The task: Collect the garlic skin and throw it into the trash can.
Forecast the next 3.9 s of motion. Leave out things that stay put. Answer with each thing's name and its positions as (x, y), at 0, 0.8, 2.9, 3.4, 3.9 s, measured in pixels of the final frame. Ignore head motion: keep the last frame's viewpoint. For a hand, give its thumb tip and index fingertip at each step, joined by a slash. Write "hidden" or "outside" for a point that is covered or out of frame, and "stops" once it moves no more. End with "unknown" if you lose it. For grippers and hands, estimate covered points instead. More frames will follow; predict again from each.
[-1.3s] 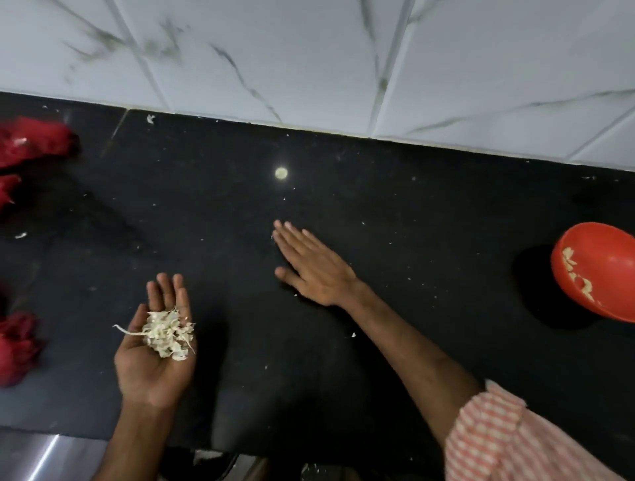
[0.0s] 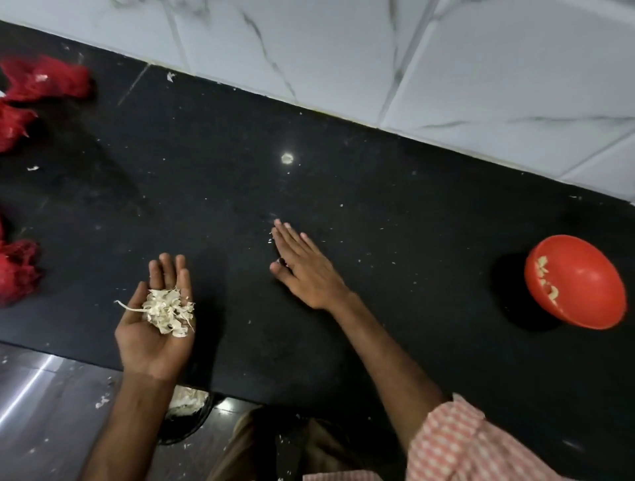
pile of white garlic skins: (168, 311) (146, 304) (106, 394) (111, 390) (69, 452)
left hand: (163, 280)/(171, 262) (148, 281)/(170, 257) (56, 400)/(68, 365) (87, 382)/(87, 362) (54, 434)/(55, 421)
right hand: (268, 260)/(278, 227) (213, 275)/(232, 233) (105, 324)/(127, 278) (227, 186)/(239, 165) (88, 432)/(68, 440)

